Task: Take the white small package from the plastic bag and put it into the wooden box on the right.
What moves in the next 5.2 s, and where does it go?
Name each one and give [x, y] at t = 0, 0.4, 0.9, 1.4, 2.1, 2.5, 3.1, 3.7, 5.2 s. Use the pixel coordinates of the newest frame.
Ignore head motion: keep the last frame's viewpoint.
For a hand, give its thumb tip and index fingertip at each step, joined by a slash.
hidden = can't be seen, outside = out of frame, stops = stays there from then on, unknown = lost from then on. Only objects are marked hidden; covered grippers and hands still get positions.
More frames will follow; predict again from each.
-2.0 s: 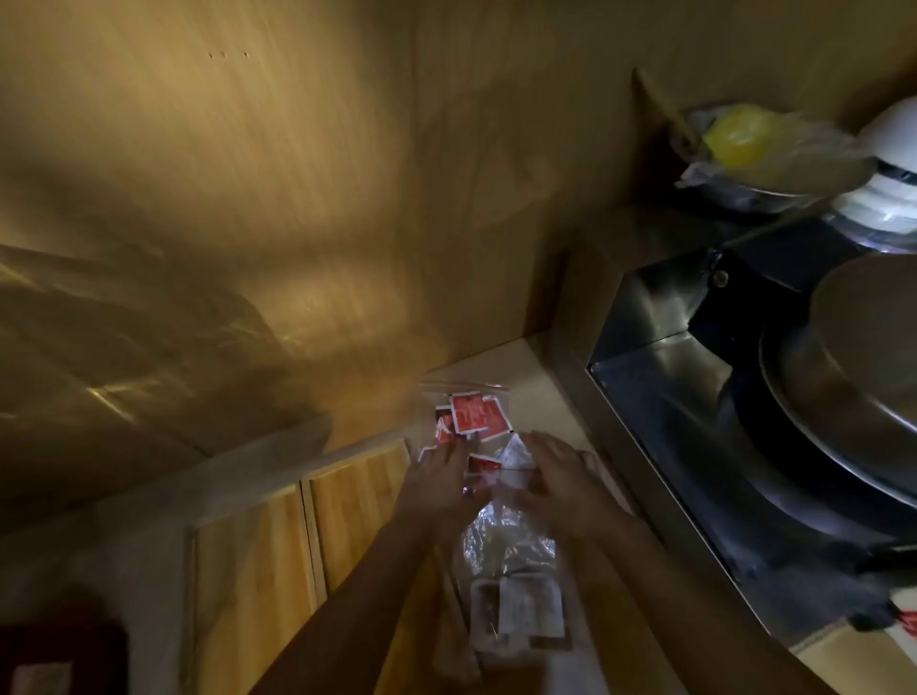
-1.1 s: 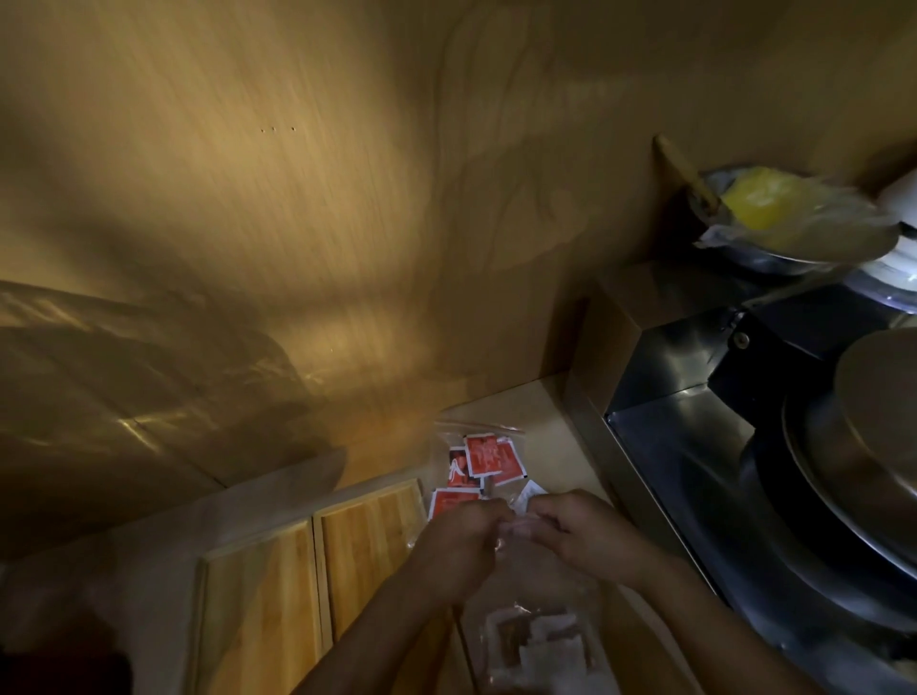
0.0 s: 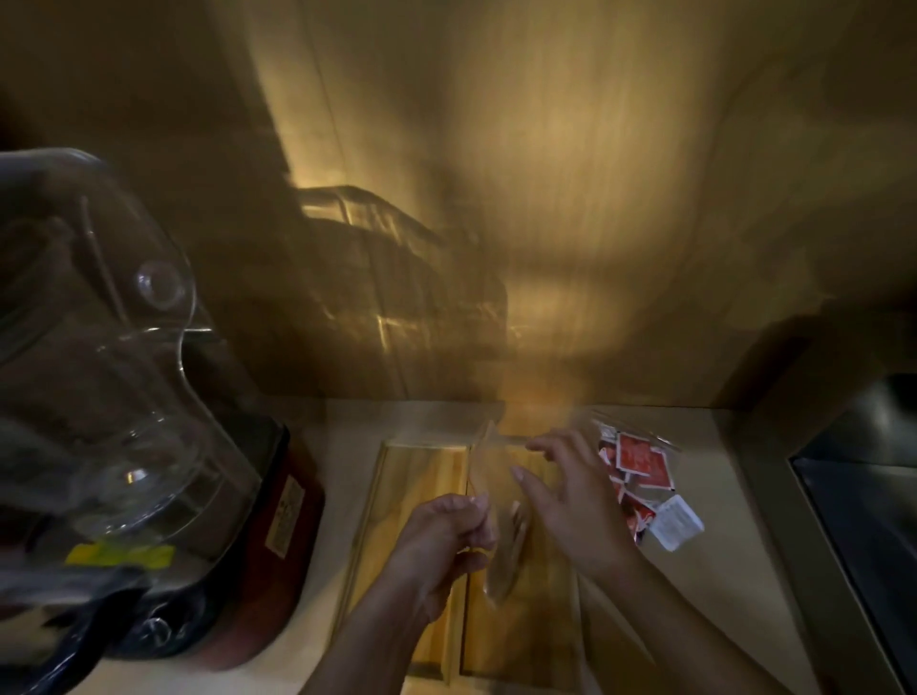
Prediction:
clear zip plastic bag: [502, 516] [491, 534] [489, 554] [480, 556] [480, 548] [480, 544] [495, 549] [497, 554] [513, 547]
bunch of white and brown tea packets: [506, 559] [498, 584] [490, 594] [485, 601] [488, 600] [494, 601] [498, 596] [500, 594] [507, 574]
left hand: [495, 499]/[492, 524] [505, 531]/[506, 522] [508, 511]/[501, 546] [493, 538]/[507, 546] [496, 548]/[490, 564] [500, 550]/[494, 564] [484, 538]/[486, 548] [499, 537]/[501, 532] [501, 608]/[498, 596]
right hand: [515, 465]/[518, 449] [491, 521]/[495, 516] [500, 531]/[498, 561] [491, 533]/[499, 555] [493, 548]/[502, 564] [505, 546]/[510, 548] [511, 522]/[529, 547] [497, 529]/[496, 534] [539, 498]/[541, 452]

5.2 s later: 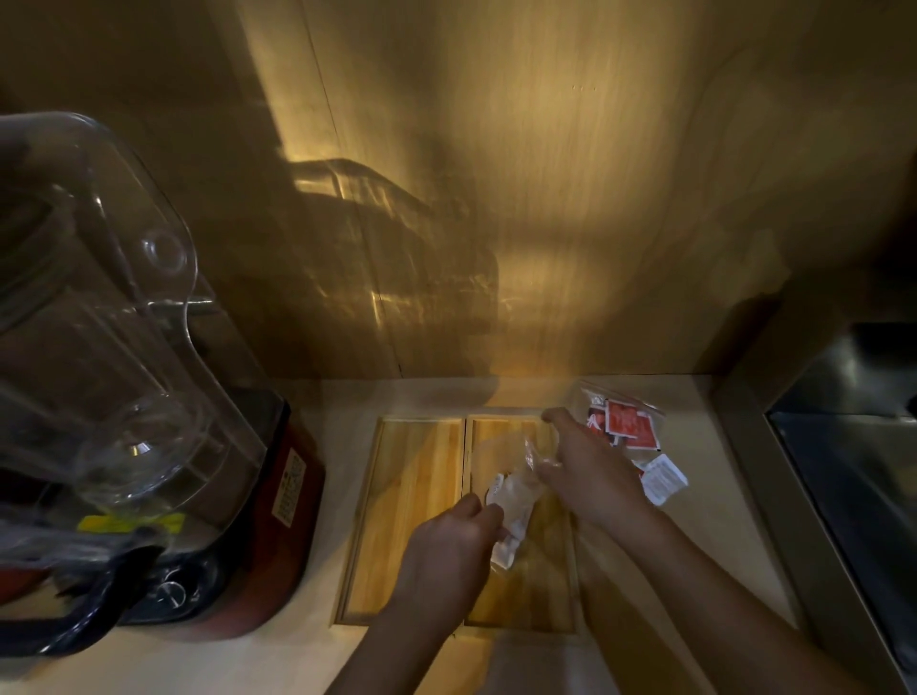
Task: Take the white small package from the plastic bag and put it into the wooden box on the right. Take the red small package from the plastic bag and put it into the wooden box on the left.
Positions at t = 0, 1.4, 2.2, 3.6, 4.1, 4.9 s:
clear zip plastic bag: [513, 499] [517, 520] [519, 532] [514, 499] [517, 485] [644, 480]
bunch of white and brown tea packets: [509, 523] [523, 603] [515, 609] [507, 506] [489, 482] [484, 482]
left hand: [503, 557]/[500, 546] [476, 438]/[477, 439] [491, 573]/[456, 569] [475, 548]/[472, 544] [470, 467]/[470, 471] [598, 516]/[600, 506]
right hand: [535, 454]/[536, 412] [556, 438]/[561, 456] [557, 573]/[565, 597] [555, 541]/[567, 546] [565, 464]/[566, 467] [714, 532]/[723, 532]

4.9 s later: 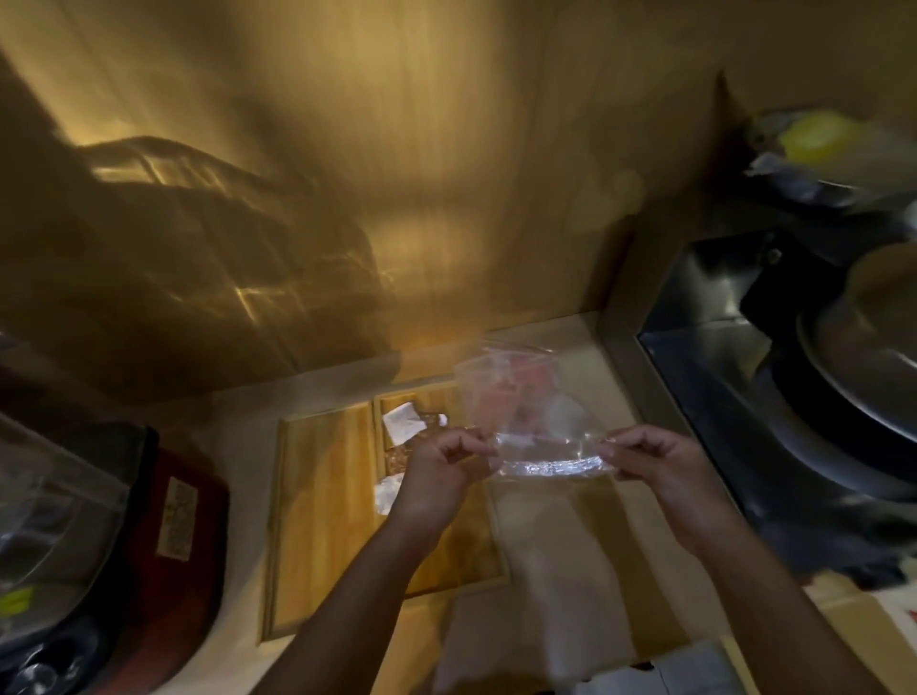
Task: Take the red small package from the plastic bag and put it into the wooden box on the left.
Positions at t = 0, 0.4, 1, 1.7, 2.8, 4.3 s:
clear zip plastic bag: [527, 423] [599, 484] [582, 465] [576, 500] stops
clear zip plastic bag: [513, 390] [513, 390] [513, 390] [510, 386] [489, 347] [455, 472]
bunch of red tea packets: [509, 394] [509, 394] [509, 394] [510, 391] [509, 354] [467, 494]
left hand: [497, 466]/[494, 457] [538, 529]/[544, 530] [521, 490]/[518, 503] [479, 336]/[472, 350] [469, 357]/[467, 358] [455, 461]/[454, 457]
right hand: [597, 453]/[603, 452] [641, 561]/[634, 558] [626, 490]/[631, 502] [553, 354]/[558, 358] [518, 307]/[522, 321] [457, 467]/[453, 474]

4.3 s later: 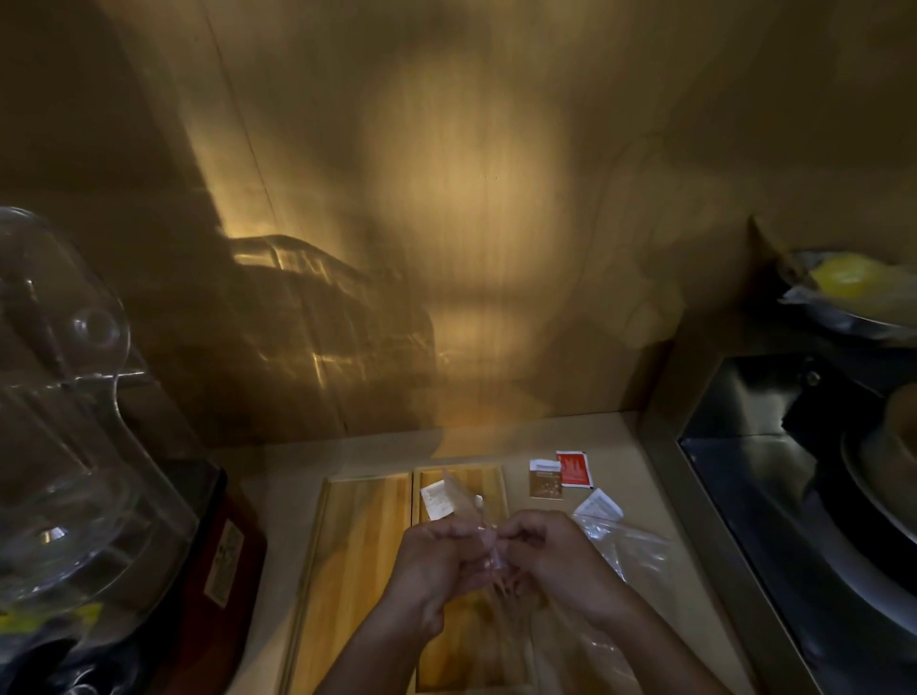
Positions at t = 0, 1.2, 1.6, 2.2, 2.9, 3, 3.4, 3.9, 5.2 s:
bunch of red tea packets: [504, 576] [515, 593] [515, 599] [500, 600] [508, 600] [507, 598] [505, 592] [489, 576] [493, 562]
left hand: [496, 539]/[496, 535] [512, 544]/[519, 565] [517, 547]/[528, 573] [505, 566]/[505, 585] [506, 561]/[496, 589] [506, 563]/[499, 580] [499, 562]/[498, 572] [465, 557]/[481, 520] [495, 557]/[480, 540]
right hand: [496, 547]/[493, 552] [508, 558]/[512, 570] [525, 565]/[531, 583] [520, 574]/[523, 589] [509, 561]/[531, 578] [510, 571]/[516, 569] [505, 551]/[507, 574] [512, 549]/[498, 538] [517, 495]/[531, 517]

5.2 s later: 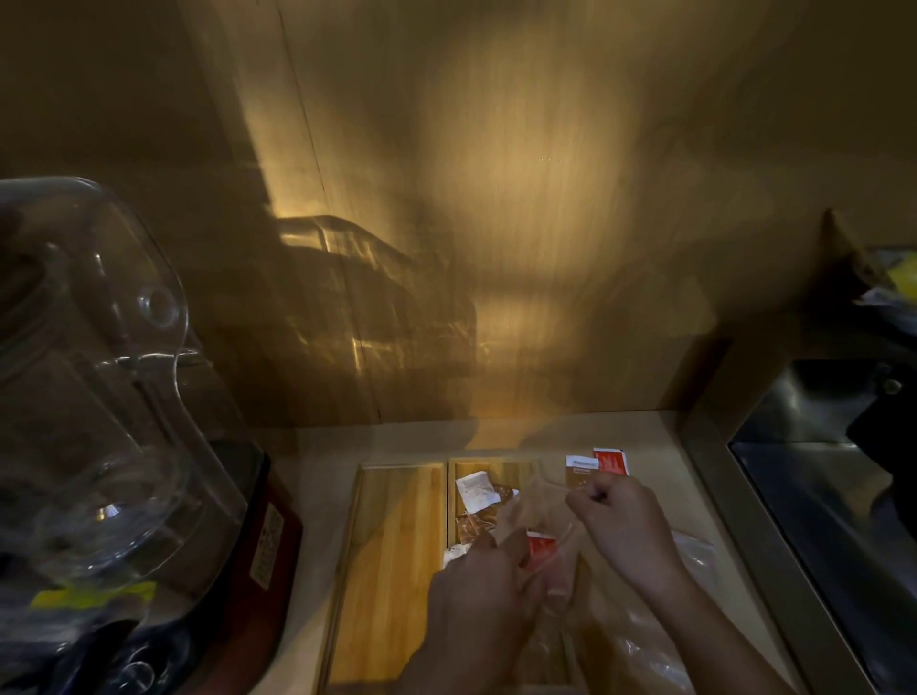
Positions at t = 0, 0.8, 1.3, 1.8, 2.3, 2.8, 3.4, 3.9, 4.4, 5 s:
clear zip plastic bag: [542, 545] [517, 504] [480, 488] [425, 555] [426, 575] [425, 578] [424, 552] [423, 548] [418, 615] [389, 521]
bunch of red tea packets: [545, 562] [501, 548] [508, 537] [470, 586] [447, 604] [441, 602] [411, 554] [403, 533] [404, 562] [391, 512]
left hand: [552, 559]/[533, 539] [523, 438]/[530, 450] [404, 416]/[420, 418] [333, 532]/[342, 534] [366, 553]/[369, 572] [423, 627]/[428, 647] [387, 598]/[382, 603] [352, 560]/[357, 565] [362, 632]/[367, 654] [324, 521]/[334, 521]
right hand: [570, 495]/[588, 519] [556, 558]/[545, 515] [542, 565]/[533, 565] [495, 585]/[505, 593] [483, 586]/[487, 585] [475, 590]/[478, 587] [451, 540]/[454, 548] [447, 539]/[449, 544] [440, 626]/[453, 639] [420, 516]/[415, 521]

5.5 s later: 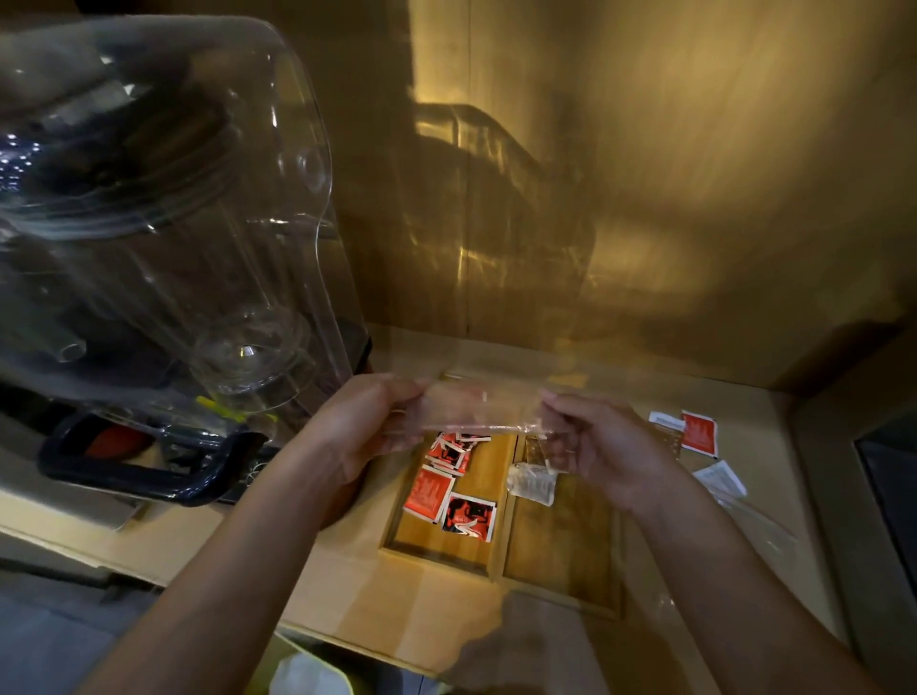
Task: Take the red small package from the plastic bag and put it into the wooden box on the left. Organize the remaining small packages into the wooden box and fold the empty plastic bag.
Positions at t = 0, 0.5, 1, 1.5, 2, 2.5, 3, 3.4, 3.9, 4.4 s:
clear zip plastic bag: [480, 411] [593, 488] [727, 555] [711, 581] [724, 552] stops
red tea packet: [699, 433] [699, 433] [699, 433] [699, 433] [699, 433] [697, 431] [706, 435] [685, 422] [649, 463] [558, 481]
brown tea packet with white top: [665, 430] [665, 430] [665, 430] [665, 430] [665, 430] [667, 437] [664, 412] [603, 427] [570, 497] [566, 494]
left hand: [424, 385]/[436, 393] [558, 461]/[561, 476] [671, 527]/[678, 538] [666, 565]/[656, 568] [688, 419]/[686, 424] [669, 447]/[655, 394] [667, 417]/[661, 413] [595, 421]/[601, 425] [559, 475]/[544, 478] [449, 515]/[402, 475]
right hand: [537, 398]/[537, 411] [622, 488]/[626, 492] [769, 581]/[782, 603] [768, 620]/[758, 638] [764, 473]/[766, 473] [689, 441]/[698, 398] [706, 426]/[698, 419] [679, 415]/[689, 414] [647, 451]/[659, 455] [556, 465]/[558, 464]

